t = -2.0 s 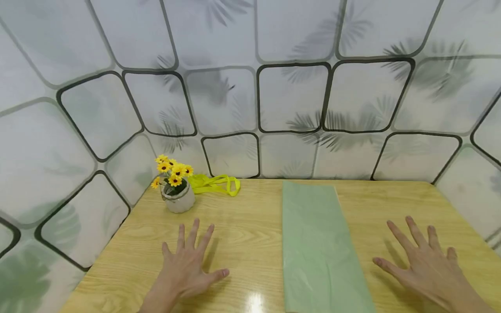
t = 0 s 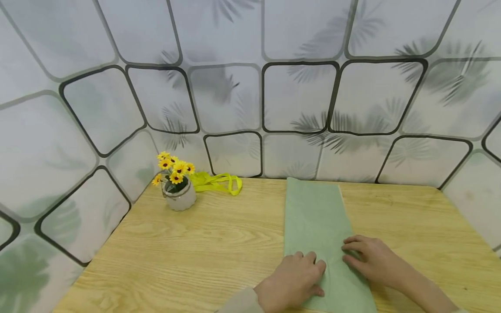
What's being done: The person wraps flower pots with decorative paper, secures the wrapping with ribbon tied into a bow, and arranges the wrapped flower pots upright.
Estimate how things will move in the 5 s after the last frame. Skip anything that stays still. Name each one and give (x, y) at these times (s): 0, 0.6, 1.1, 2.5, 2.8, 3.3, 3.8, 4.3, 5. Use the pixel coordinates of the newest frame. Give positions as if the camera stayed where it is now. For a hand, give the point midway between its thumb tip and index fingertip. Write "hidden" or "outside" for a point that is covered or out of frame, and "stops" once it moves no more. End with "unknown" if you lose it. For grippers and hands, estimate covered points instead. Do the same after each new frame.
left hand: (319, 285) (321, 268) (332, 263) (320, 241) (312, 240) (298, 236) (293, 228) (283, 224) (279, 222)
right hand: (340, 254) (364, 250) (353, 268) (349, 270) (347, 275) (350, 280) (355, 278) (355, 271) (360, 268)

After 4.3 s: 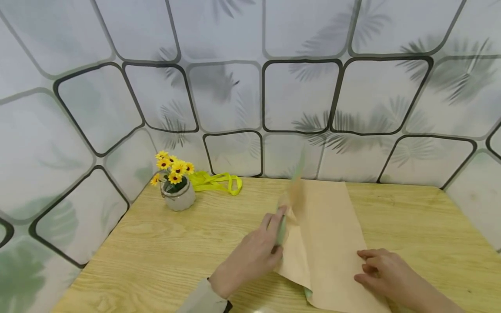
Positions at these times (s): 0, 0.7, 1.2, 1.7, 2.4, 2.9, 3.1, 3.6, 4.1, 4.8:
green and beige wrapping paper: (321, 242) (321, 237) (315, 237) (312, 236) stops
left hand: (284, 226) (279, 224) (269, 219) (261, 224) (254, 236) (252, 243) (251, 246) (259, 255) (246, 234) (175, 192)
right hand: (357, 274) (362, 271) (366, 267) (370, 266) (375, 266) (375, 266) (378, 274) (378, 279) stops

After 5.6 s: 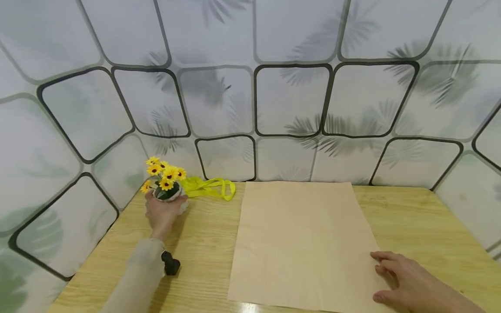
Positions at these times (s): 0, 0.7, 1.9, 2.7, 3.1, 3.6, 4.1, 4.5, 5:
white pot of yellow flowers: (168, 192) (180, 188) (190, 186) (209, 189) (219, 192) (230, 194) (243, 195) (258, 198) (277, 201)
left hand: (168, 193) (180, 188) (191, 191) (209, 194) (220, 196) (230, 198) (243, 200) (256, 203) (274, 208)

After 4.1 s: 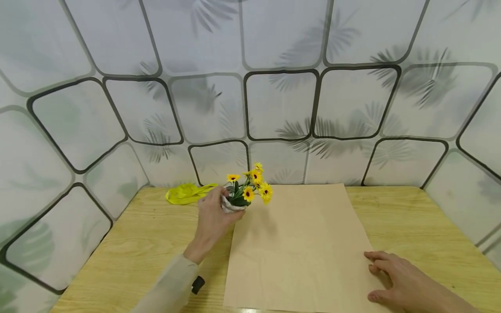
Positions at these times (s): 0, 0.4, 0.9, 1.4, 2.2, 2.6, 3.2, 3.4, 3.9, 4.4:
white pot of yellow flowers: (236, 199) (251, 201) (269, 204) (284, 207) (304, 210) (315, 209) (323, 208) (327, 208) (321, 210) (310, 214)
left hand: (237, 204) (250, 207) (267, 211) (282, 213) (303, 216) (313, 216) (324, 214) (326, 215) (321, 215) (311, 217)

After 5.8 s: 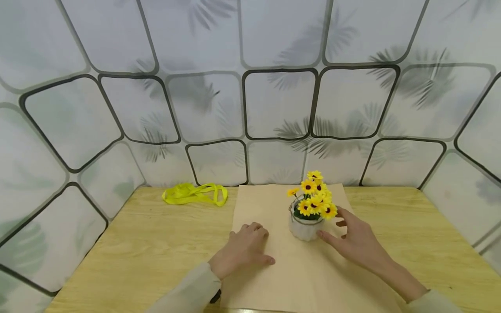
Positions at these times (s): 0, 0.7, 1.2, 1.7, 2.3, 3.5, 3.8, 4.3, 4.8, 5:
white pot of yellow flowers: (308, 215) (307, 215) (308, 214) (313, 211) (317, 209) (323, 209) (325, 209) (328, 209) stops
left hand: (271, 248) (270, 248) (270, 248) (282, 221) (299, 215) (303, 209) (303, 207) (308, 207) stops
right hand: (324, 219) (305, 211) (305, 212) (316, 206) (321, 204) (329, 207) (329, 208) (332, 209) stops

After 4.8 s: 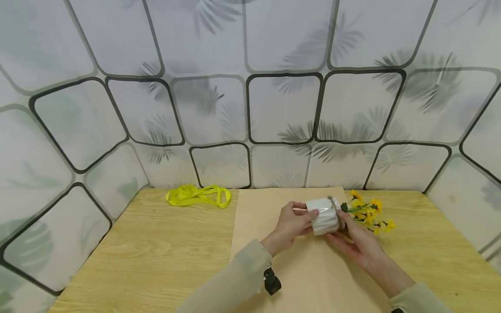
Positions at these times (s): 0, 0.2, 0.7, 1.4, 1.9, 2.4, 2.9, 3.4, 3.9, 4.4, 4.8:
left hand: (313, 209) (313, 209) (316, 211) (317, 211) (317, 212) (317, 212) (313, 215) (263, 215) (234, 220) stops
right hand: (336, 213) (336, 213) (338, 217) (342, 226) (349, 235) (345, 223) (331, 216) (325, 220) stops

